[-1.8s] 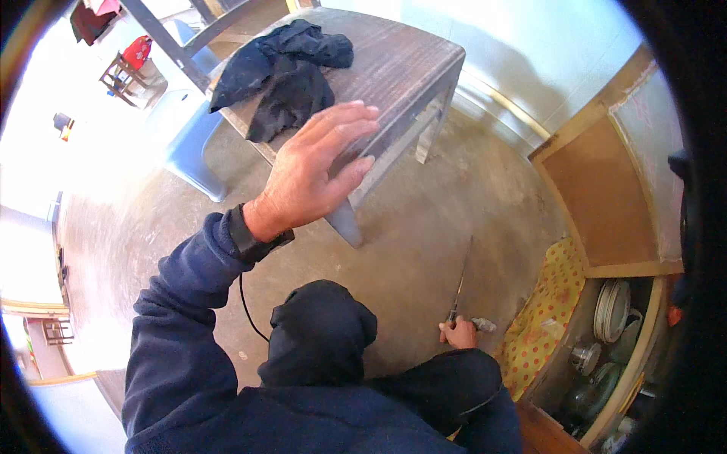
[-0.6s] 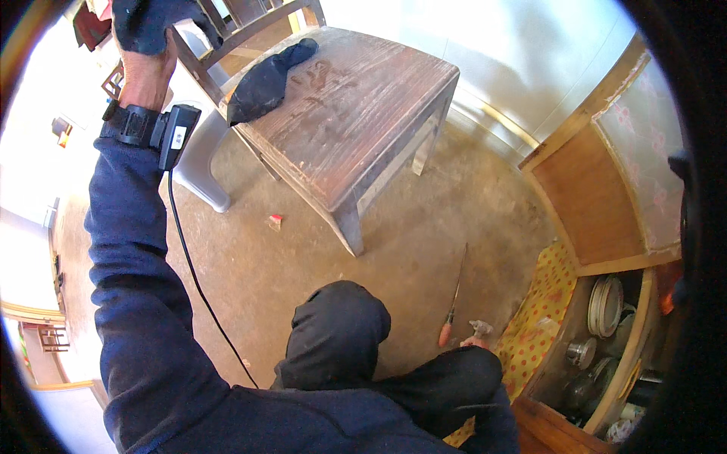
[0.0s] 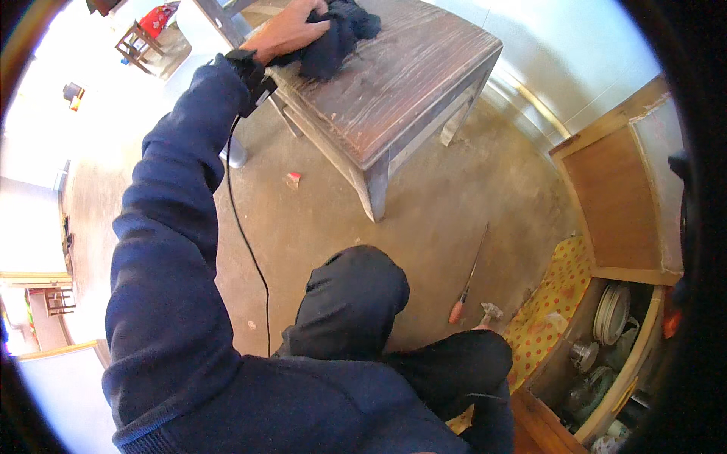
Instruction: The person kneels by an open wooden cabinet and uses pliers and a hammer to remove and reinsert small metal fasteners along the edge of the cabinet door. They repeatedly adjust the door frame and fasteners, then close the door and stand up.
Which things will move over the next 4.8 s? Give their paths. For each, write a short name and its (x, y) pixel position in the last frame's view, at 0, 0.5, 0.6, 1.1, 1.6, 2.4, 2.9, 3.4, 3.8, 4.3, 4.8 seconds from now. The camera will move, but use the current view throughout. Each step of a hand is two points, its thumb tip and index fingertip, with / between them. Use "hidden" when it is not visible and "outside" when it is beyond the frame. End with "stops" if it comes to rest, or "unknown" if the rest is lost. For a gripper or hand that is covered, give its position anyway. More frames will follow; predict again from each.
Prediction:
wooden-handled hammer: (487, 317) (487, 317) (487, 317) (487, 317) (487, 317) (473, 318) (470, 319) (474, 312) (478, 300) stops
black glove: (324, 48) outside outside (336, 14) (340, 53) stops
black glove: (350, 23) outside outside outside (311, 40) stops
left hand: (318, 27)/(313, 16) outside unknown
right hand: (467, 334)/(473, 334) (465, 335)/(471, 335) (464, 333)/(470, 333) (465, 325)/(471, 325) (467, 319)/(473, 318) (467, 326)/(481, 320) (461, 325)/(472, 327) (466, 316)/(476, 315) (471, 305)/(478, 305) (555, 287)/(555, 287) unknown

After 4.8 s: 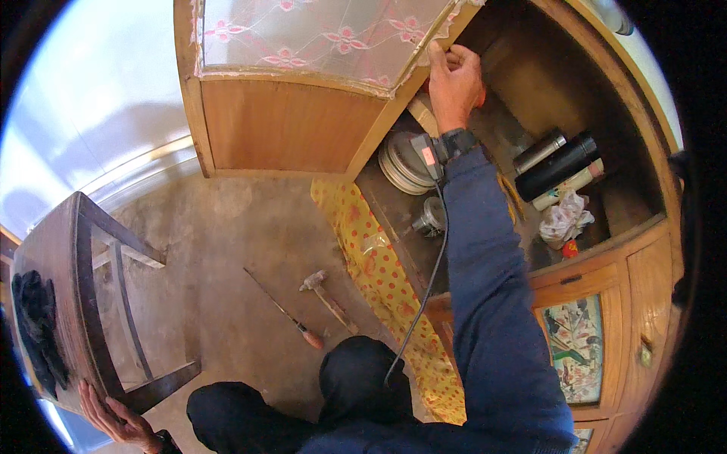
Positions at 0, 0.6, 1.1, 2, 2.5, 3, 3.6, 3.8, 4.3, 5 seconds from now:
yellow-handled needle-nose pliers: (508, 187) (508, 187) (508, 187) (508, 187) (508, 187) (494, 177) (464, 228) (339, 286) (276, 311) (279, 316)
right hand: (429, 45)/(451, 51) (429, 31)/(454, 34) (424, 27)/(456, 32) (378, 217)/(383, 221) (456, 223)/(462, 218) (497, 211)/(499, 201) (488, 250)/(485, 232) (378, 296)/(368, 279) (433, 177)/(432, 175) (434, 109)/(431, 104)

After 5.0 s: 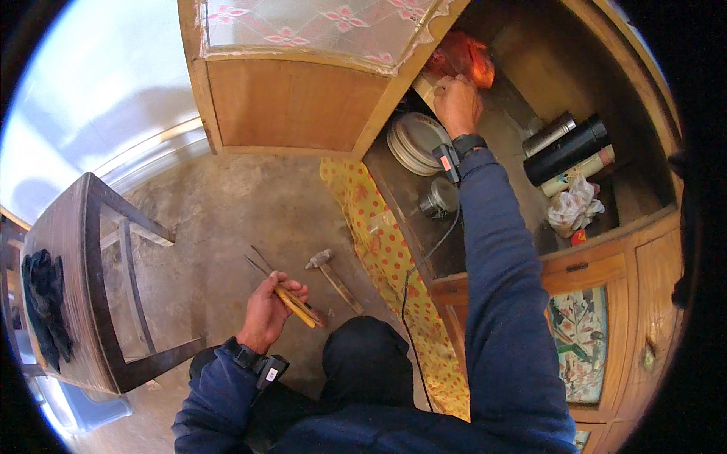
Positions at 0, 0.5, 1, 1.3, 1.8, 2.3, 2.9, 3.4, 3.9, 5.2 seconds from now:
yellow-handled needle-nose pliers: (282, 292) (284, 294) (277, 290) (273, 292) (258, 300) (245, 304) (248, 303) (263, 263) (227, 256) (363, 146)
left hand: (273, 273)/(286, 277) (276, 275)/(290, 277) (269, 274)/(284, 276) (266, 275)/(282, 278) (251, 284)/(268, 286) (238, 287)/(255, 288) (242, 286)/(258, 289) (277, 241)/(277, 257) (248, 249)/(234, 254) (393, 149)/(391, 157)
right hand: (440, 89)/(438, 84) (441, 84)/(440, 83) (422, 117)/(418, 122) (354, 279)/(354, 280) (331, 331)/(331, 326) (357, 315)/(363, 305) (337, 303)/(337, 300) (352, 278)/(349, 277) (380, 241)/(373, 236) (409, 148)/(401, 157)

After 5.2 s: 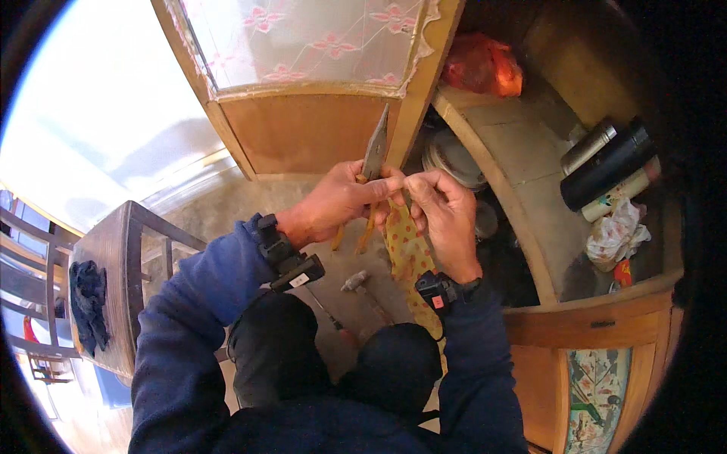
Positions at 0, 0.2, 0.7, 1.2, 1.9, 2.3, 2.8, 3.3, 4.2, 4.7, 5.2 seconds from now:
yellow-handled needle-nose pliers: (368, 179) (377, 177) (400, 140) (401, 182) (413, 213) (416, 217) (415, 216) (411, 215) (417, 206) (407, 159) (399, 89)
left hand: (394, 183)/(397, 190) (410, 182)/(410, 189) (428, 137)/(431, 149) (416, 176)/(431, 196) (426, 207)/(442, 229) (426, 213)/(434, 244) (430, 212)/(421, 244) (430, 213)/(415, 243) (424, 237)/(420, 226) (404, 197)/(398, 175) (406, 128)/(390, 116)
right hand: (411, 181)/(405, 190) (422, 173)/(414, 181) (447, 133)/(439, 134) (428, 130)/(421, 131) (443, 166)/(440, 164) (443, 173)/(443, 174) (444, 177)/(443, 169) (445, 174)/(440, 172) (442, 163)/(431, 172) (423, 126)/(420, 123) (423, 198)/(418, 195)

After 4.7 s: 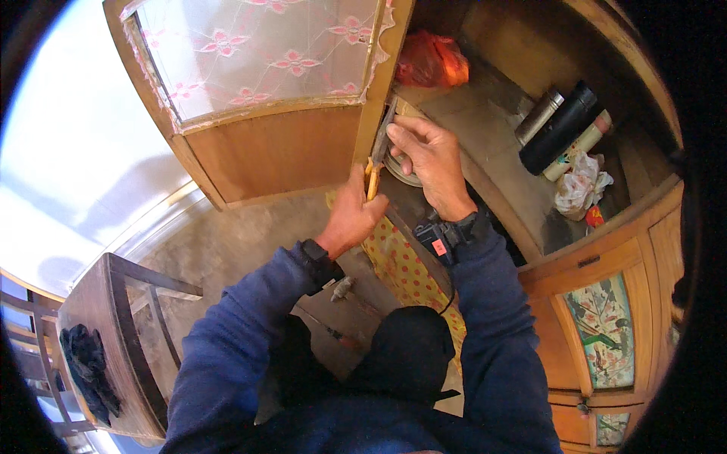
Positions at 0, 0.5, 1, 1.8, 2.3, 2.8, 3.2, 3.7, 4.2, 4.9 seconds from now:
yellow-handled needle-nose pliers: (376, 160) (359, 96) (360, 79) (378, 91) (384, 91) (381, 92) (366, 80) (363, 78) (362, 79) (363, 73)
left hand: (381, 197)/(370, 177) (371, 132)/(354, 123) (367, 111)/(353, 104) (383, 125)/(363, 112) (386, 125)/(367, 110) (383, 123)/(363, 106) (375, 112)/(355, 100) (368, 105)/(353, 100) (368, 106)/(353, 99) (370, 99)/(353, 92)
right hand: (391, 127)/(386, 125) (396, 194)/(390, 192) (389, 266)/(384, 264) (400, 41)/(399, 26) (404, 38)/(398, 29) (406, 38)/(400, 29) (407, 41)/(401, 29) (401, 198)/(396, 190) (419, 236)/(415, 228) (410, 270)/(407, 263)

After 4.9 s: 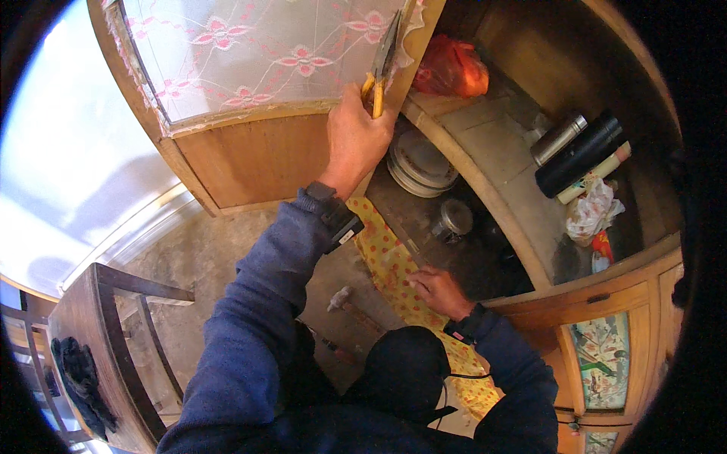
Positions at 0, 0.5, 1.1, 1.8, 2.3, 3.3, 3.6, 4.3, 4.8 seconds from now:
wooden-handled hammer: (354, 311) (354, 311) (354, 311) (355, 310) (358, 307) (367, 0) (366, 3) (346, 3) (370, 14)
yellow-handled needle-nose pliers: (378, 76) (378, 78) (377, 77) (381, 78) (384, 78) (404, 77) stops
left hand: (384, 106)/(365, 96) (385, 106)/(367, 97) (387, 106)/(367, 95) (390, 94)/(382, 85) (396, 104)/(374, 98) (408, 113)/(384, 98) (408, 111)/(386, 98) (411, 114)/(387, 100) (412, 117)/(390, 102)
right hand: (412, 286)/(409, 278) (413, 295)/(409, 290) (408, 298)/(406, 294) (368, 326)/(371, 316) (365, 316)/(371, 306) (454, 24)/(487, 23) (455, 20)/(486, 16) (440, 25)/(467, 12) (449, 33)/(477, 26)

